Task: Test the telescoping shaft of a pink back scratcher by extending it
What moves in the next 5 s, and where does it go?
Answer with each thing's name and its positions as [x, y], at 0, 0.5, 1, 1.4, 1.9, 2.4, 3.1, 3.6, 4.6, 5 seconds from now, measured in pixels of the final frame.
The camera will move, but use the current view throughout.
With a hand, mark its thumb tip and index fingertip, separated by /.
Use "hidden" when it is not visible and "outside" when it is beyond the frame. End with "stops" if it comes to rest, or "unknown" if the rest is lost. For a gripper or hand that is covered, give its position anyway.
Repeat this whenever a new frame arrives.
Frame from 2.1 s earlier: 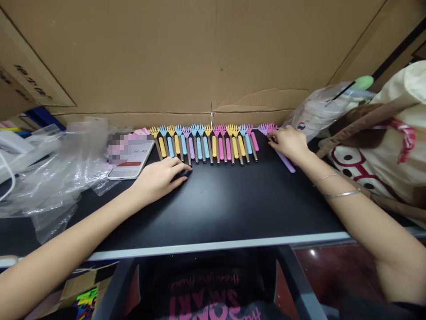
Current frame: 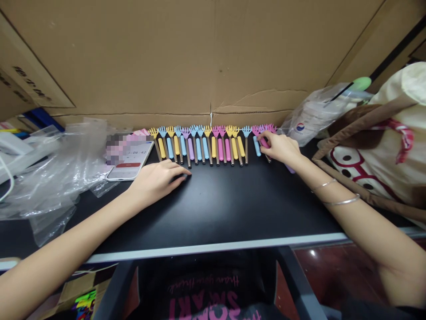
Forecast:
pink back scratcher with metal shaft: [262, 143] [262, 140] [220, 136] [210, 163] [212, 166] [198, 162] [197, 161] [196, 162] [198, 159] [197, 156]
pink handle grip: [264, 142] [266, 139] [247, 139] [232, 164] [238, 146] [249, 161] [247, 160] [248, 160] [247, 159] [245, 157]
light blue handle grip: [257, 147] [246, 143] stops
left hand: [184, 176]/[187, 175] [183, 176]/[187, 175] [186, 166]/[191, 170] [213, 170]/[213, 164] [204, 167]/[204, 164] [186, 162]/[189, 159] [187, 163]/[190, 160] [190, 164]/[194, 161] [190, 162]/[194, 157] [189, 160]/[194, 154]
right hand: [263, 148]/[260, 140] [264, 144]/[260, 137] [245, 148]/[240, 142] [231, 171]/[222, 168] [246, 151]/[242, 143] [246, 168]/[238, 164] [243, 165]/[236, 163] [242, 165]/[235, 162] [242, 163]/[237, 161] [239, 160]/[233, 160]

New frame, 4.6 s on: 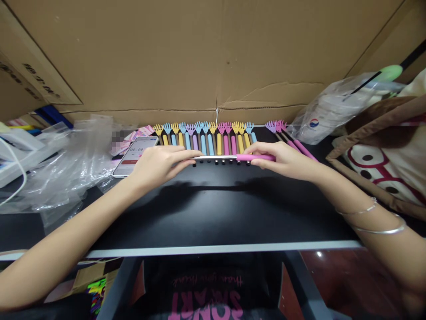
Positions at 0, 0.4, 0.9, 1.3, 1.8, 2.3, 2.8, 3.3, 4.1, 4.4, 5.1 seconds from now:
pink back scratcher with metal shaft: [203, 157] [202, 154] [203, 161] [203, 164] [203, 160] [202, 162] [202, 164] [202, 165] [203, 166] stops
pink handle grip: [255, 157] [252, 156] [251, 161] [253, 164] [252, 162] [252, 166] [250, 163] [248, 163] [246, 167] stops
left hand: [194, 160]/[199, 155] [194, 158]/[198, 152] [194, 163]/[199, 157] [195, 166]/[201, 160] [195, 164]/[200, 157] [196, 164]/[201, 159] [198, 167]/[202, 162] [200, 167]/[203, 162] [201, 169]/[205, 163] stops
right hand: [250, 162]/[244, 160] [247, 159]/[239, 159] [248, 165]/[239, 161] [250, 168]/[237, 167] [249, 167]/[239, 165] [250, 170]/[238, 173] [247, 167]/[240, 164] [245, 166]/[237, 164] [242, 171]/[232, 169] [242, 168]/[238, 166] [239, 172]/[230, 171]

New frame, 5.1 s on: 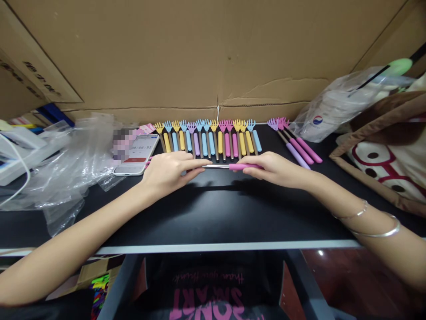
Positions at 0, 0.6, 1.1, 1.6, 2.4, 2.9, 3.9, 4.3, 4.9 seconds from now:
pink handle grip: [246, 167] [244, 168] [243, 166] [242, 166] [245, 168] [243, 169] [240, 166] [240, 166] [237, 173]
right hand: [241, 170]/[231, 169] [238, 172]/[232, 172] [238, 168]/[236, 166] [238, 169]/[233, 167] [239, 172]/[237, 171] [247, 169]/[249, 176] [246, 167]/[247, 166] [245, 166]/[247, 166] [239, 178]/[239, 178]

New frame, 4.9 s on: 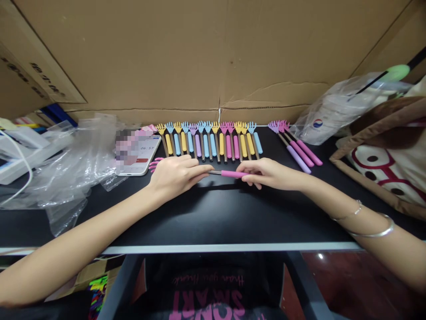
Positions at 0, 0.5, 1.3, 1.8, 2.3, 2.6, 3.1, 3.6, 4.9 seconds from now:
pink handle grip: [238, 175] [239, 176] [246, 167] [246, 165] [245, 164] [244, 169] [244, 167] [244, 169] [245, 173]
left hand: [209, 173]/[210, 168] [208, 174]/[209, 170] [202, 170]/[200, 169] [204, 173]/[203, 177] [202, 167]/[201, 165] [204, 169]/[202, 164] [205, 169]/[202, 166] [208, 177]/[207, 182] [208, 173]/[205, 170]
right hand: [240, 180]/[240, 180] [238, 179]/[236, 180] [244, 170]/[243, 173] [245, 167]/[244, 164] [241, 168]/[241, 163] [241, 171]/[235, 171] [241, 170]/[242, 168] [242, 171]/[245, 168] [239, 176]/[240, 181]

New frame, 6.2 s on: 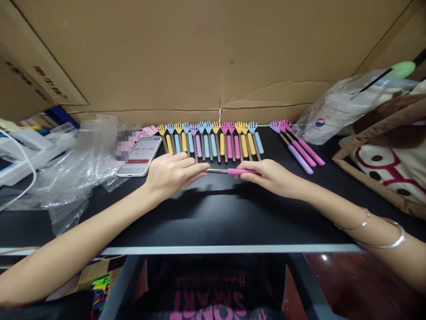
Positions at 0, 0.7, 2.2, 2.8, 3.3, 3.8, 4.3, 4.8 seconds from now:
left hand: [206, 170]/[205, 167] [206, 168]/[208, 163] [198, 176]/[197, 174] [196, 178]/[194, 172] [192, 183]/[192, 173] stops
right hand: [238, 175]/[236, 179] [247, 168]/[249, 168] [257, 178]/[260, 177] [258, 179]/[262, 176] [265, 180]/[270, 176] stops

